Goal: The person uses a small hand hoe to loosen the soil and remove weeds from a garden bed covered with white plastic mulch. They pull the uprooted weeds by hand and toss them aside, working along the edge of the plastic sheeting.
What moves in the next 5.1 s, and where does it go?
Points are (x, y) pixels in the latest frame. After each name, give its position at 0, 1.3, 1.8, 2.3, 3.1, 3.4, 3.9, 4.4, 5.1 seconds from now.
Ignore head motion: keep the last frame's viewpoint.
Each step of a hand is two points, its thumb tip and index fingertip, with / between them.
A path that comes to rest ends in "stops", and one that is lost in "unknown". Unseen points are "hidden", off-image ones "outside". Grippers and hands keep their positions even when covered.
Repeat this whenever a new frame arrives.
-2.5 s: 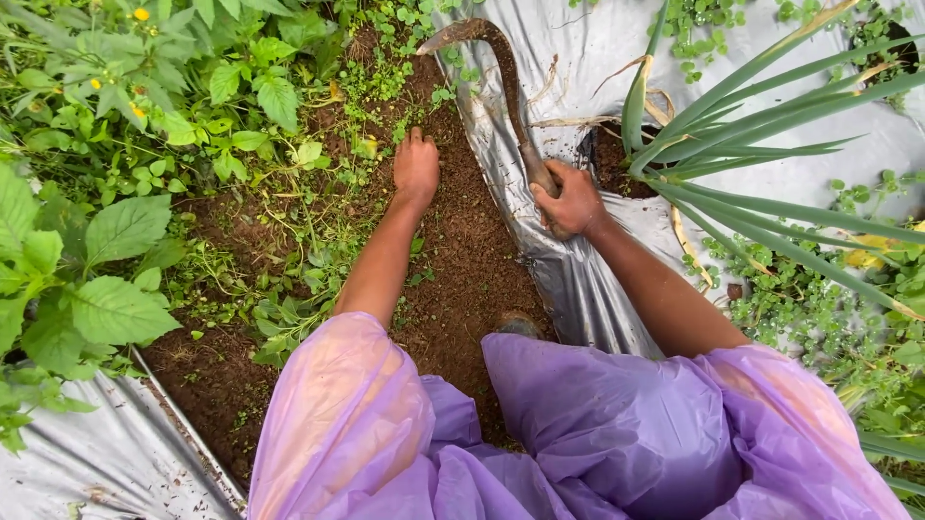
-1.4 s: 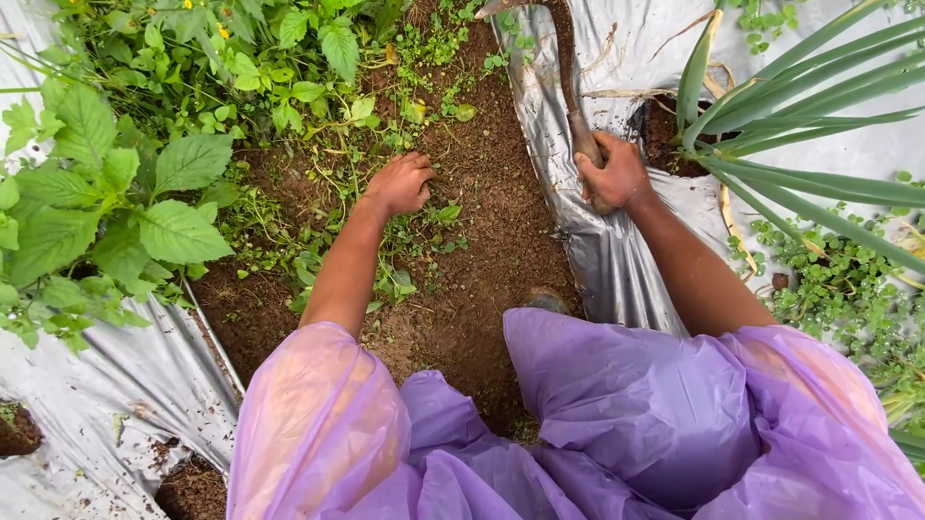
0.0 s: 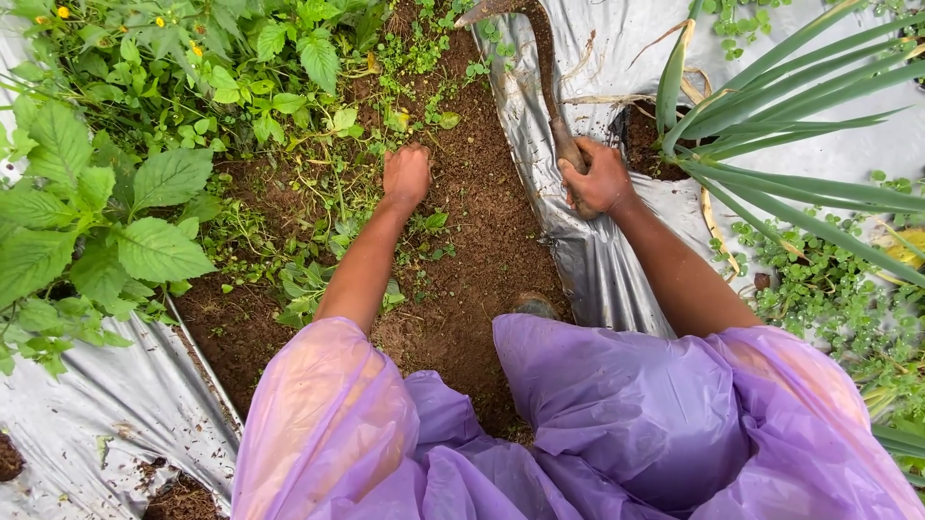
curved hand hoe with wooden handle: (551, 90) (545, 87) (542, 84) (492, 124) (423, 238) (450, 144) (437, 197) (411, 258) (456, 176)
left hand: (427, 169)/(427, 164) (401, 198)/(404, 199) (380, 207)/(385, 200) (409, 205)/(396, 174) (395, 218)/(386, 185) (397, 218)/(387, 189) (396, 223)/(387, 195) (393, 240)/(382, 209) (393, 252)/(379, 219)
right hand: (563, 163)/(563, 154) (558, 160)/(559, 149) (556, 161)/(559, 151) (492, 201)/(494, 197) (432, 291)/(442, 288) (443, 218)/(446, 214) (444, 265)/(450, 260) (430, 332)/(445, 296) (441, 256)/(447, 248)

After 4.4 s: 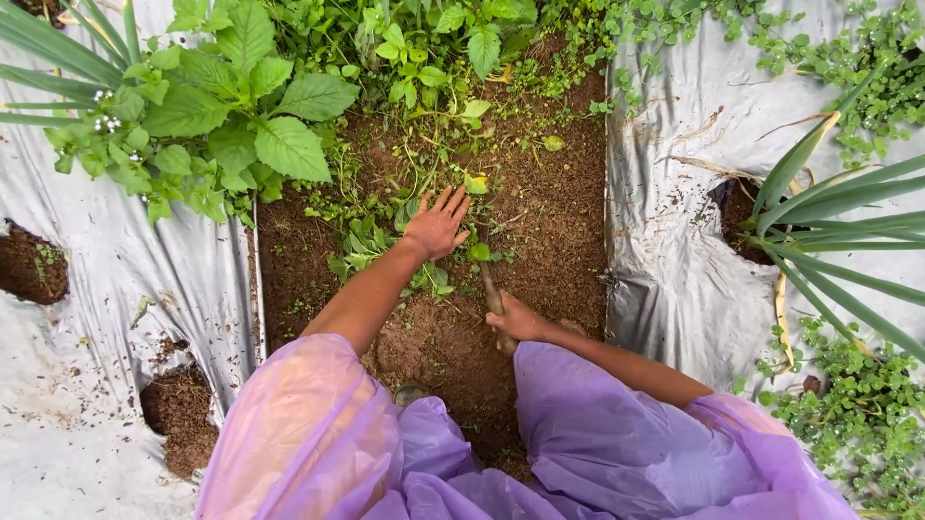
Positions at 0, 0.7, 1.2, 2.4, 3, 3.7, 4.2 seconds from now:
curved hand hoe with wooden handle: (481, 253) (553, 193) (528, 203) (541, 159) (524, 160) (511, 170) (458, 225)
left hand: (470, 232)/(468, 202) (463, 243)/(461, 210) (461, 252)/(461, 214) (443, 260)/(435, 227) (437, 259)/(429, 227) (431, 259)/(425, 229) (426, 262)/(421, 232)
right hand: (475, 326)/(496, 301) (512, 260)/(517, 256) (503, 269)/(507, 266) (494, 214)/(503, 212) (500, 221)/(505, 228) (498, 238)/(500, 240) (471, 292)/(475, 293)

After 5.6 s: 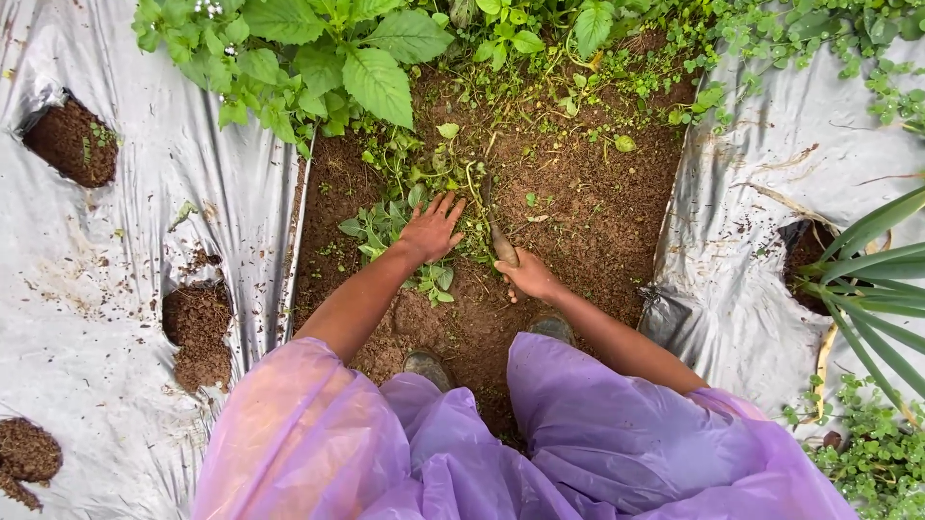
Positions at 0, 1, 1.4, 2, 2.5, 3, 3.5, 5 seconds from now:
curved hand hoe with wooden handle: (490, 212) (537, 176) (515, 187) (586, 149) (567, 148) (505, 187) (499, 205) (575, 163)
right hand: (499, 263)/(504, 266) (526, 244)/(529, 247) (515, 247)/(518, 247) (543, 207)/(538, 222) (537, 214)/(540, 216) (508, 246)/(513, 248) (504, 260)/(506, 253) (534, 229)/(532, 238)

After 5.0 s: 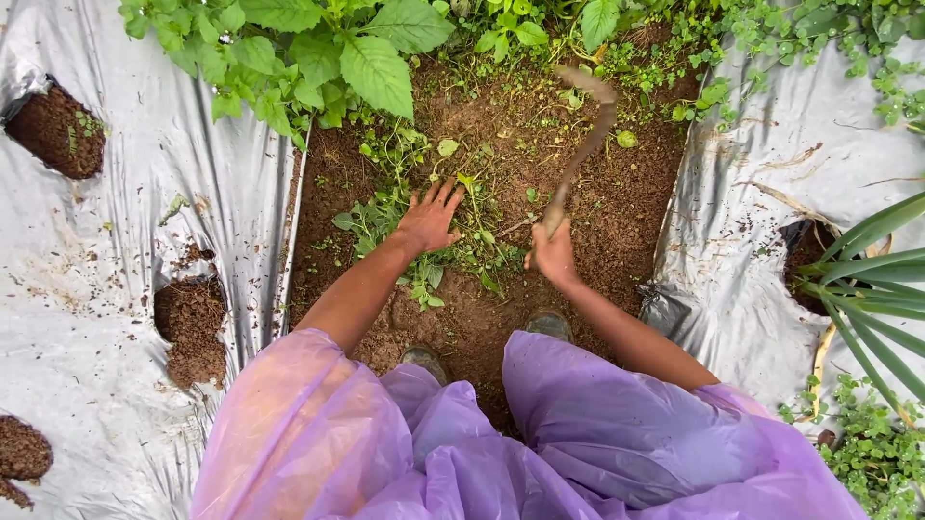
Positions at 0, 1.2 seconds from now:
curved hand hoe with wooden handle: (580, 156) (495, 221)
right hand: (536, 224)/(534, 233) (502, 278)/(508, 276)

